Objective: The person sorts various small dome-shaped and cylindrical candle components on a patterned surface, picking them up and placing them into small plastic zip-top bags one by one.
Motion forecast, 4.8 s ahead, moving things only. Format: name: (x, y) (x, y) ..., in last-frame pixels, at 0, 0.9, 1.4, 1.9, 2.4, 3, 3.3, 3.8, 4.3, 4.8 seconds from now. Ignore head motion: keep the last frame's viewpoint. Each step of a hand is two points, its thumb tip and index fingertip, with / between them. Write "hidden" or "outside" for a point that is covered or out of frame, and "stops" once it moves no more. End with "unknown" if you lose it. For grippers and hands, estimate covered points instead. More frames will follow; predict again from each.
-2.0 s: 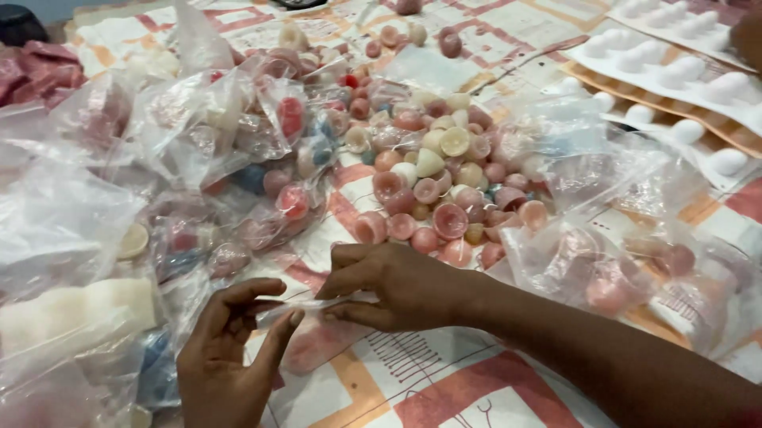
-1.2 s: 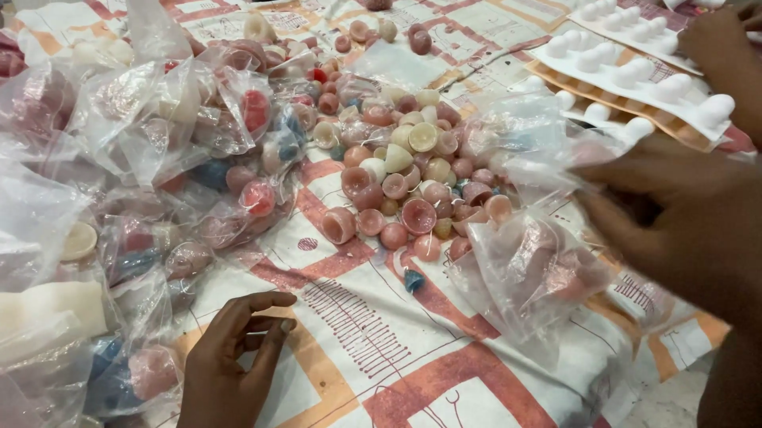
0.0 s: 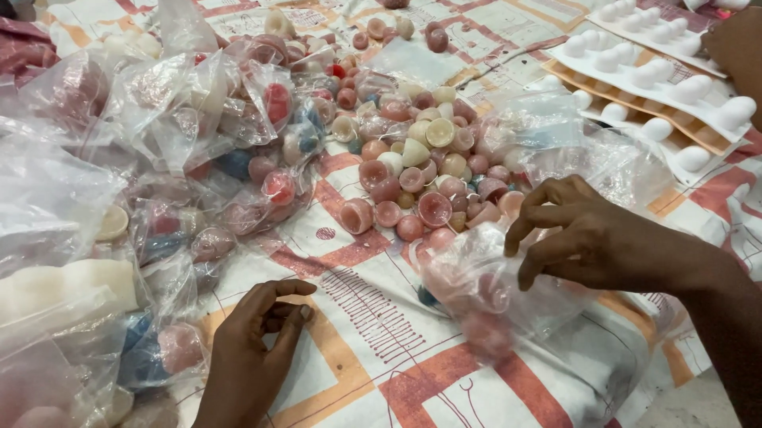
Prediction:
clear zip bag of pink wax domes: (479, 295) (476, 316) stops
clear zip bag of cream and pink wax domes: hidden (19, 414) (14, 410) (298, 255) (290, 317) (294, 318) (295, 320) (298, 321) (320, 321) (513, 314)
left hand: (307, 310)/(308, 285) (308, 311)/(311, 287) (311, 308)/(306, 289) (256, 288)/(283, 272) (256, 278)/(273, 275) (260, 288)/(258, 276) (254, 289)/(263, 278) (281, 288)/(267, 274) (277, 295)/(274, 262) (276, 286)/(277, 263)

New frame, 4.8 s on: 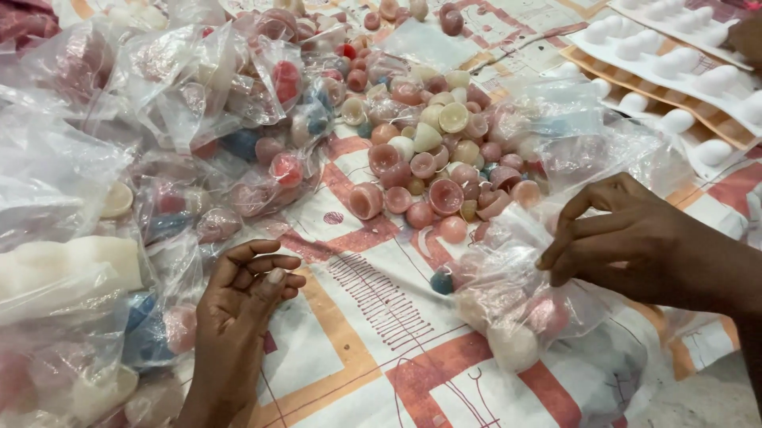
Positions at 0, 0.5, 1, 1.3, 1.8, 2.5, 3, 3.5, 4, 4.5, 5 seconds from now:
clear zip bag of cream and pink wax domes: (522, 297) (553, 265) (538, 245) stops
clear zip bag of mauve and cream wax domes: outside outside outside outside outside (288, 240) (317, 296) (310, 291) (309, 292) (311, 292) (321, 288)
left hand: (281, 271)/(281, 248) (279, 276)/(278, 254) (288, 280)/(284, 255) (293, 281)/(288, 257) (317, 265)/(312, 250) (193, 272)/(259, 254) (272, 267)/(287, 266) (237, 269)/(250, 256) (269, 271)/(245, 248) (261, 271)/(255, 261) (278, 288)/(284, 282)
right hand: (567, 282)/(561, 276) (590, 237)/(585, 227) (517, 251)/(498, 254) (397, 313)/(374, 316) outside (316, 183)/(309, 186) (322, 230)/(319, 220) (341, 218)/(328, 223) (319, 232)/(307, 206) (332, 252)/(296, 235) (319, 269)/(301, 247)

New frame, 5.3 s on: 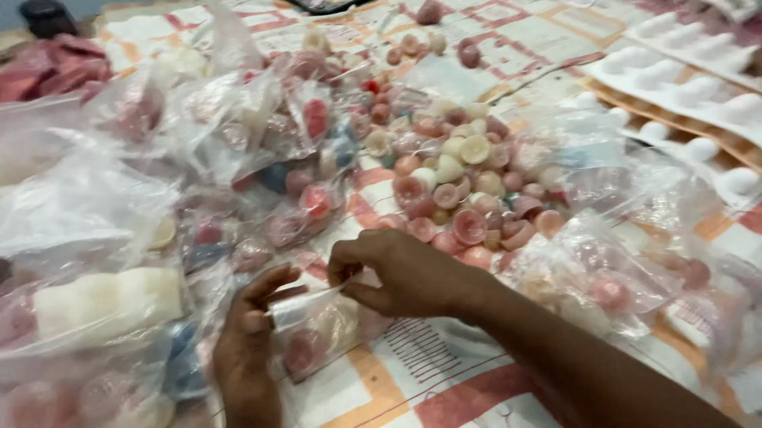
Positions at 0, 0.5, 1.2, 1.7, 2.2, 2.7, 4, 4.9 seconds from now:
clear zip bag of mauve and cream wax domes: (319, 327) (452, 370) (542, 377) (518, 374) stops
clear zip bag of pink and ivory wax cups: (77, 392) (77, 392) (77, 392) (77, 392) (77, 392) (77, 392) (323, 293) (328, 308)
left hand: (258, 311)/(281, 277) (243, 292)/(286, 283) (255, 290)/(293, 290) (253, 293)/(289, 295) (275, 287)/(303, 291) (277, 293)/(294, 288) (285, 308)/(302, 275) (269, 293)/(276, 277)
right hand: (342, 295)/(337, 281) (461, 331)/(450, 329) (579, 348)/(577, 357) (496, 322)/(486, 320) (129, 347)/(134, 352) (219, 292)/(206, 278) (334, 213)/(333, 221) (333, 246)/(327, 251)

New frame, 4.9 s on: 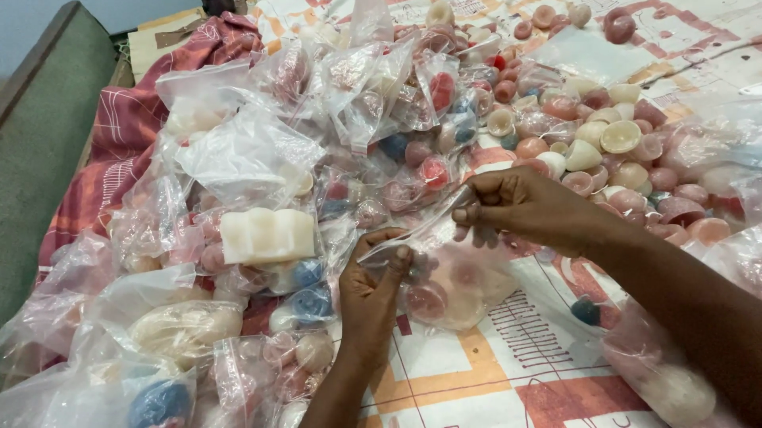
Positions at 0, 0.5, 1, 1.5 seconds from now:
left hand: (403, 249)/(405, 236) (398, 260)/(405, 247) (417, 261)/(413, 243) (425, 268)/(416, 251)
right hand: (463, 215)/(453, 220) (474, 197)/(460, 217) (462, 225)/(447, 218) (455, 259)/(433, 243)

